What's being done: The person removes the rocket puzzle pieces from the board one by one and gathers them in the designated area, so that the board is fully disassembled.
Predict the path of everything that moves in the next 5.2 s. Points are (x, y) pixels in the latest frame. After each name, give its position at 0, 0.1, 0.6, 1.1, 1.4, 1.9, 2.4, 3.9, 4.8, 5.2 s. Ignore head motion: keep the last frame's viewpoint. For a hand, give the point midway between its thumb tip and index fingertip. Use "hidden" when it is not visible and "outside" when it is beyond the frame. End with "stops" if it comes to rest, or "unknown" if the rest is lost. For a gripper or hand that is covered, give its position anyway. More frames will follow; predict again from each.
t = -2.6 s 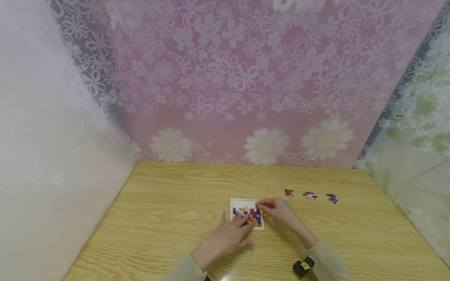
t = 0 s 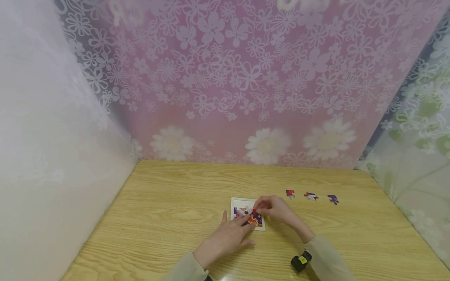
red and purple puzzle piece: (257, 213) (256, 211) (256, 210) (263, 206) (272, 203) (306, 203) (334, 207) (340, 214) stops
right hand: (260, 209) (259, 208) (259, 206) (266, 201) (278, 199) (311, 198) (339, 203) (337, 190) (286, 187) (267, 192)

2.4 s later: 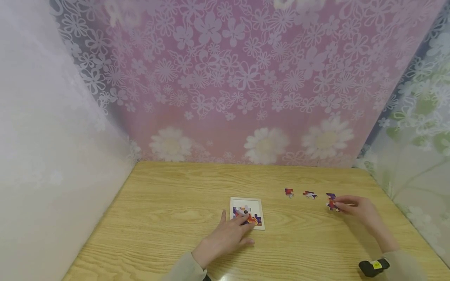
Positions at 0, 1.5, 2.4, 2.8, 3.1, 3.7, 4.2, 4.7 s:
left hand: (260, 232) (259, 230) (248, 229) (249, 229) unknown
right hand: (337, 202) (335, 189) (285, 187) (266, 191) (258, 195) (251, 199) (250, 201) (249, 204)

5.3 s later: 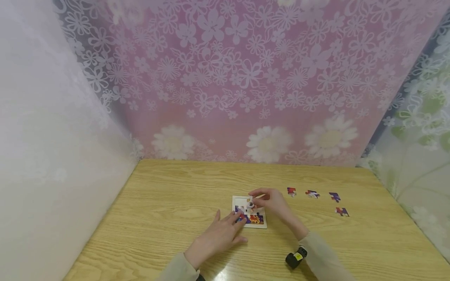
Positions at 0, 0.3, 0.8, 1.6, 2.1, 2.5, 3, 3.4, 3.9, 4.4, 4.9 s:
white puzzle piece with dark spot: (252, 205) (259, 201) (279, 201) (317, 207) stops
right hand: (256, 197) (263, 194) (283, 192) (321, 200) (319, 203) (320, 198) (312, 187) (291, 184) (262, 190) (249, 196) (247, 199)

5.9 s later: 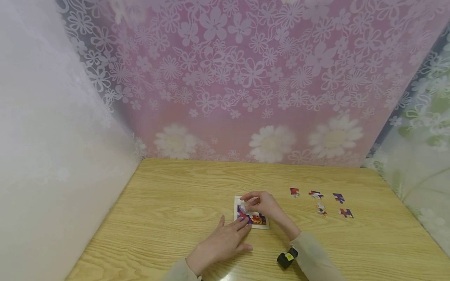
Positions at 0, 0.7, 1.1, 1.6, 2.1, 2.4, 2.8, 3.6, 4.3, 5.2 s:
purple and white puzzle piece: (242, 208) (242, 208) (240, 205) (248, 201) (270, 198) (281, 197) (295, 198) (297, 207) stops
right hand: (248, 203) (247, 207) (244, 202) (253, 198) (275, 195) (286, 193) (301, 196) (302, 206) (293, 195) (265, 208)

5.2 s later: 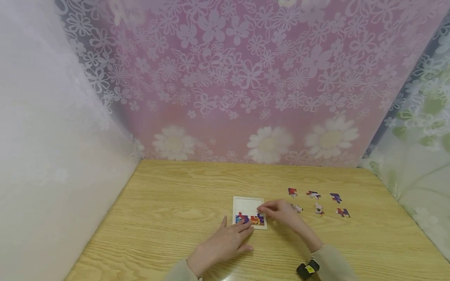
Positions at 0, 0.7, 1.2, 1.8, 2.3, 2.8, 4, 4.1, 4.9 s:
orange and purple corner puzzle piece: (259, 221) (260, 219) (260, 219) (267, 214) (291, 211) (328, 215) (351, 230) stops
right hand: (263, 208) (262, 210) (262, 215) (269, 208) (294, 206) (333, 209) (354, 217) (355, 214) (304, 198)

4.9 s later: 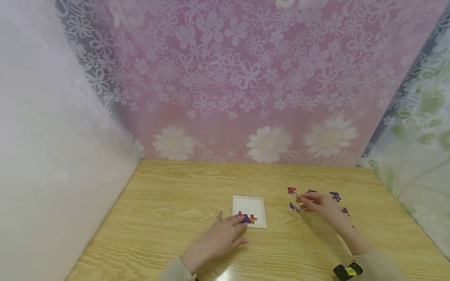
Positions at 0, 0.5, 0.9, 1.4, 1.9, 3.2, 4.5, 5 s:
indigo and orange puzzle piece: (249, 219) (249, 219) (249, 219) (249, 219) (247, 217) (276, 205) (325, 226) (324, 226)
right hand: (303, 197) (272, 198) (257, 205) (251, 210) (250, 213) (279, 201) (327, 222) (325, 215)

